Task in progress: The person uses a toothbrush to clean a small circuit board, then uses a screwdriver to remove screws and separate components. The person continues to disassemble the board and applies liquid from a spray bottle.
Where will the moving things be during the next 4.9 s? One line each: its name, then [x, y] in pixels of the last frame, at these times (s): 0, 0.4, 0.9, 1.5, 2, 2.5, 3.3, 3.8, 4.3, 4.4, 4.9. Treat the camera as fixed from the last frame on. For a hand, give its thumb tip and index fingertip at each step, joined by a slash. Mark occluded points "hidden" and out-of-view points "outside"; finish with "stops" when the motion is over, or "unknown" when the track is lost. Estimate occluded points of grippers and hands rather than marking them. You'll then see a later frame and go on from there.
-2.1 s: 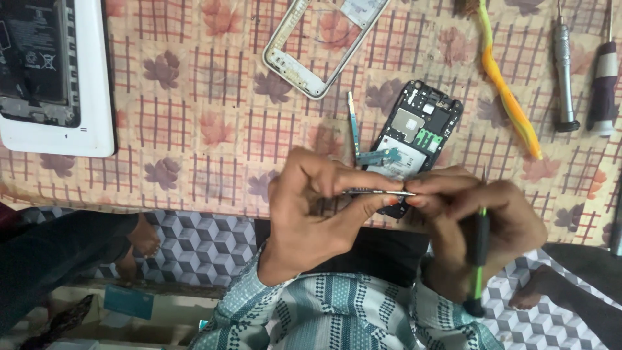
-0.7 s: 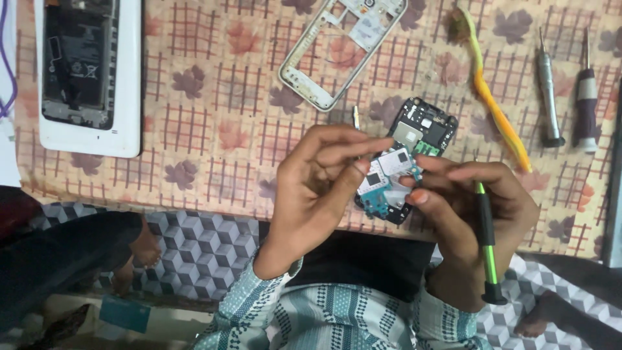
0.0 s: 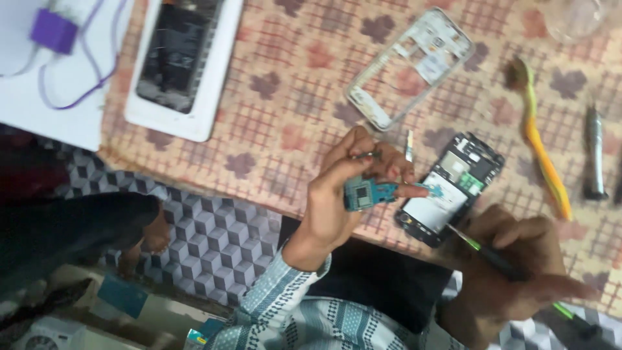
small teal circuit board: [369, 192] [334, 179] [334, 176] [339, 177] [344, 178] [247, 179] [296, 190] [317, 165] [331, 170] [321, 170] [299, 161]
green and black screwdriver: [510, 269] [368, 262] [375, 258] [367, 236] [362, 250] [370, 271] [619, 283] [533, 140] stops
larger metal shield with square cutout: [360, 193] [315, 187] [313, 180] [266, 174] [230, 169] [230, 169] [315, 135] [364, 116] [384, 94] [389, 89] [389, 89]
small silver metal shield: [366, 178] [316, 167] [316, 165] [320, 165] [327, 166] hidden hidden [299, 150] [316, 153] [305, 154] [288, 140]
left hand: [362, 161]/[360, 159] [302, 129]/[316, 154] [297, 123]/[316, 153] [313, 129]/[321, 153] [309, 122]/[329, 144] [271, 167]/[245, 139] [343, 175]/[338, 165] [263, 81]/[329, 108] [270, 94]/[353, 124] [276, 105]/[341, 126] [278, 99]/[312, 120]
right hand: [558, 278]/[484, 230] [365, 242]/[383, 231] [379, 236]/[390, 225] [349, 233]/[351, 224] [352, 224]/[357, 222] [368, 252]/[379, 235] [562, 225]/[569, 218] [557, 164]/[613, 169] [382, 192]/[376, 183] [481, 160]/[483, 153] [530, 145]/[580, 100]

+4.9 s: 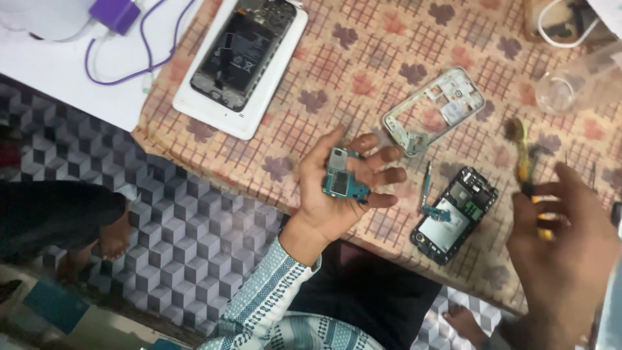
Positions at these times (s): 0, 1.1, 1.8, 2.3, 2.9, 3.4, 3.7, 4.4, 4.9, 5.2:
small teal circuit board: [343, 179] [345, 181] [346, 181] [350, 183] [348, 179] [402, 156] [431, 149] [369, 195] [360, 195] [340, 181]
green and black screwdriver: [529, 183] [397, 231] [383, 230] [394, 234] [379, 227] [433, 233] [530, 262] [500, 195] stops
clear spray bottle: [581, 81] [581, 81] [581, 81] [581, 81] [581, 81] [581, 81] [581, 81] [581, 81] outside [462, 300]
small silver metal shield: [337, 159] [348, 166] [348, 165] [352, 169] [349, 163] hidden hidden hidden [388, 176] [388, 176]
left hand: [335, 125]/[366, 146] [355, 136]/[369, 162] [348, 132]/[370, 160] [357, 134]/[377, 171] [348, 130]/[376, 152] [456, 158]/[413, 145] [478, 160]/[421, 131] [367, 157]/[418, 155] [338, 152]/[372, 173] [315, 141]/[356, 140]
right hand: [520, 198]/[553, 172] [388, 218]/[399, 212] [377, 220]/[387, 213] [393, 218]/[401, 210] [370, 217]/[378, 207] [430, 246]/[441, 227] [548, 274]/[557, 259] [587, 230]/[618, 204] outside outside

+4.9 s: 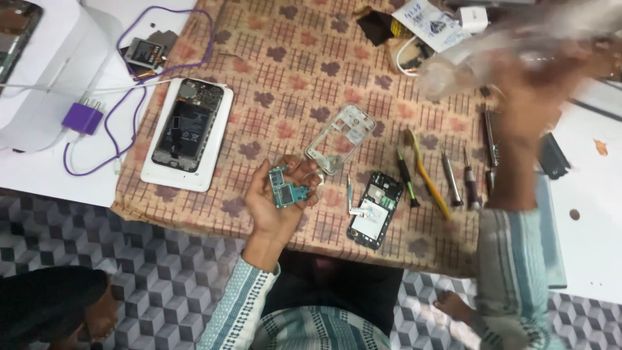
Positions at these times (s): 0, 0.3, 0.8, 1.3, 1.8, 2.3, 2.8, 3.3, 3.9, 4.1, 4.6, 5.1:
small teal circuit board: [286, 189] [270, 182] [261, 184] [276, 178] [301, 178] [314, 175] [330, 164] [330, 176] [308, 195] [293, 205] [290, 174] [260, 136]
clear spray bottle: [505, 53] [370, 254] [302, 280] [312, 271] [320, 256] [326, 253] [339, 266] [345, 259] [473, 164] [476, 84] [448, 77] [448, 77]
left hand: [262, 162]/[289, 171] [245, 158]/[273, 151] [242, 154]/[276, 153] [258, 150]/[297, 148] [291, 151]/[333, 153] [308, 149]/[347, 156] [325, 132]/[358, 143] [326, 149]/[358, 159] [294, 167]/[328, 167] [275, 176]/[306, 175] [297, 165]/[299, 155] [259, 108]/[285, 115]
right hand: [450, 74]/[585, 11] [353, 261]/[445, 203] [316, 252]/[334, 197] [302, 268]/[330, 200] [306, 245]/[332, 190] [312, 242]/[336, 183] [329, 246]/[343, 185] [339, 230]/[350, 175] [458, 163]/[571, 155] [441, 80]/[543, 54] [447, 133]/[532, 94] [400, 270]/[402, 263]

